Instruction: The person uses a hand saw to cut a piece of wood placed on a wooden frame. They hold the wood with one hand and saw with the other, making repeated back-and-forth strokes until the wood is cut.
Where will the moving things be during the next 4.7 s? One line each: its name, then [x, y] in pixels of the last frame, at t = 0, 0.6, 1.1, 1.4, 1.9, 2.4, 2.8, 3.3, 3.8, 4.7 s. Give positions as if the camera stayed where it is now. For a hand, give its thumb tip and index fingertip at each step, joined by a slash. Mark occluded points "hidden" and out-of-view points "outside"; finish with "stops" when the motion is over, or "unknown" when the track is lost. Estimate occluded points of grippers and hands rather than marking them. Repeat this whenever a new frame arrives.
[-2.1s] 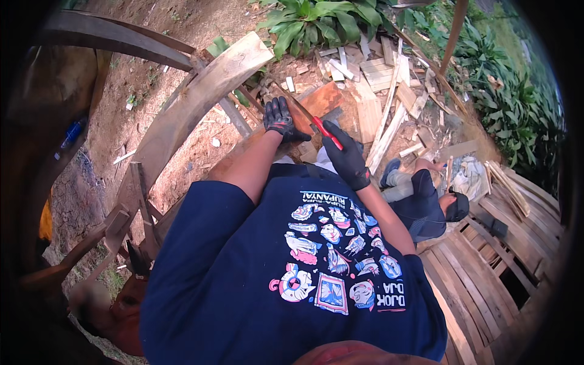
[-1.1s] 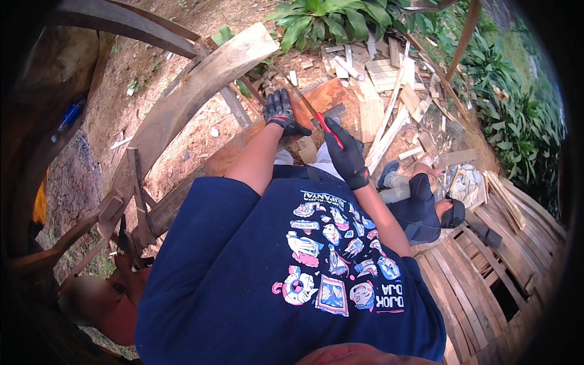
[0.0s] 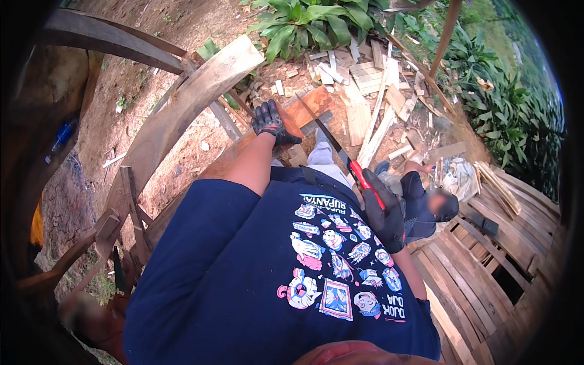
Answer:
red-handled hand saw: [339, 151] [293, 109] [297, 116] [306, 138] [382, 147] hidden hidden hidden hidden [321, 164]
small reddish wood block: [284, 122] [284, 118] [283, 118] [284, 122] [280, 121] [280, 126] [281, 127] [276, 128] [280, 126] [289, 135]
left hand: [299, 141]/[270, 100] [299, 139]/[270, 100] [297, 140]/[269, 100] [299, 142]/[269, 102] [293, 133]/[261, 102] [295, 115]/[253, 111] [296, 122]/[257, 105] [285, 155]/[258, 114] [290, 143]/[262, 107] [291, 137]/[270, 120]
right hand: [363, 195]/[363, 176] [310, 131]/[310, 117] [313, 138]/[311, 126] [324, 167]/[316, 151] [405, 178]/[404, 166] [372, 203]/[373, 203] [379, 199]/[379, 200] [378, 190]/[377, 190] [377, 172]/[376, 171] [304, 147]/[304, 152]

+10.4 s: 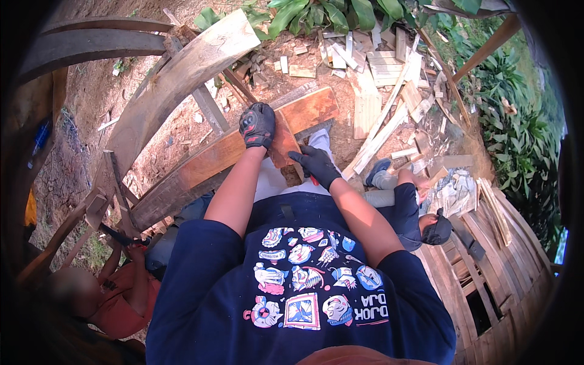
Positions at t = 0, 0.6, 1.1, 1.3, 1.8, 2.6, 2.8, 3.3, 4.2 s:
left hand: [266, 105]/[266, 113] [274, 136]/[261, 119] [278, 137]/[264, 119] [278, 137]/[264, 119] [278, 137]/[265, 121] [276, 138]/[264, 120] [276, 138]/[263, 119] [280, 137]/[261, 116] [269, 99]/[262, 100]

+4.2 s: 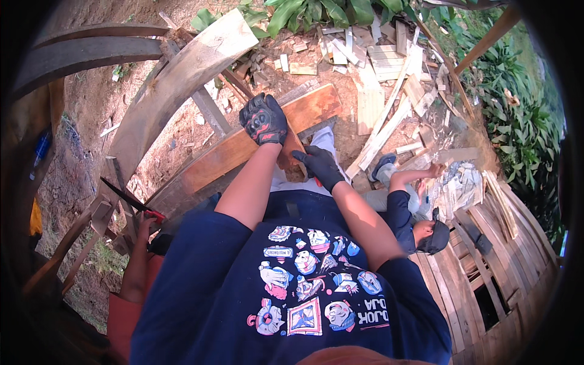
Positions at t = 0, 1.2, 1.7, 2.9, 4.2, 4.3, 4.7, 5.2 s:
red-handled hand saw: [318, 182] [296, 134] [291, 133] [289, 131] [292, 139] [295, 140] [289, 133] [281, 123]
small reddish wood block: [287, 141] [283, 141] [282, 144] [277, 143] [273, 143] stops
left hand: [270, 98]/[263, 99] [264, 98]/[252, 87] [261, 100]/[250, 89] [260, 96]/[250, 86] [254, 98]/[242, 86] [252, 98]/[240, 87] [253, 98]/[242, 86] [257, 97]/[246, 87]
right hand: [293, 153]/[300, 156] [315, 172]/[317, 154] [315, 177]/[314, 162] [309, 173]/[309, 160] [312, 182]/[312, 167] [317, 186]/[316, 170] [308, 174]/[308, 158] [300, 166]/[302, 148]

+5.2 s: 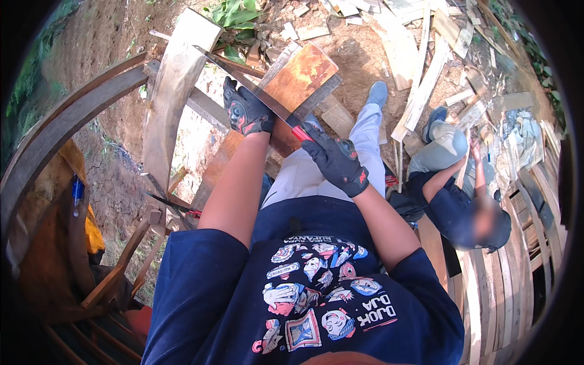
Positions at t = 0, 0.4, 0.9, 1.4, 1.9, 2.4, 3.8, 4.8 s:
red-handled hand saw: [273, 106] [271, 103] [283, 112] [287, 114] [285, 114] [275, 104] [282, 110] [285, 112]
right hand: [307, 149]/[307, 128] [307, 149]/[307, 129] [315, 153]/[314, 135] [322, 158]/[320, 137] [320, 160]/[320, 139] [311, 149]/[312, 130] [314, 155]/[316, 136] [315, 155]/[315, 138]

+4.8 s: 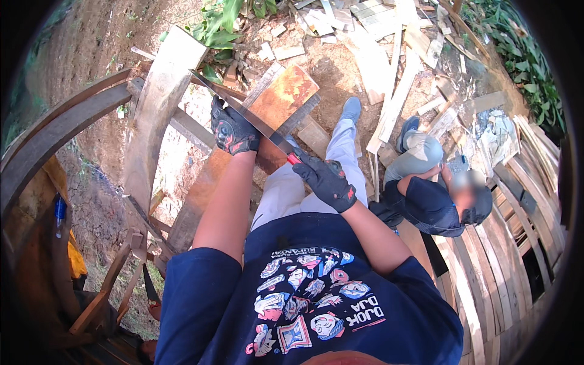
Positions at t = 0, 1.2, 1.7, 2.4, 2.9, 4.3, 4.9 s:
red-handled hand saw: [267, 131] [360, 186] [356, 199] [383, 172] [403, 157] hidden [395, 138]
small reddish wood block: [263, 149] [262, 140] [258, 148] [266, 147] [238, 155] [136, 154] [132, 169]
left hand: [227, 105]/[217, 97] [236, 90]/[214, 88] [292, 137]/[239, 111] [286, 152]/[248, 101] [264, 154]/[219, 111] [147, 138]/[129, 153] [236, 156]/[198, 129]
right hand: [299, 171]/[297, 154] [380, 243]/[390, 208] [377, 232]/[391, 196] [403, 209]/[414, 171] [418, 192]/[434, 164] [394, 209]/[394, 209] [417, 170]/[424, 145]

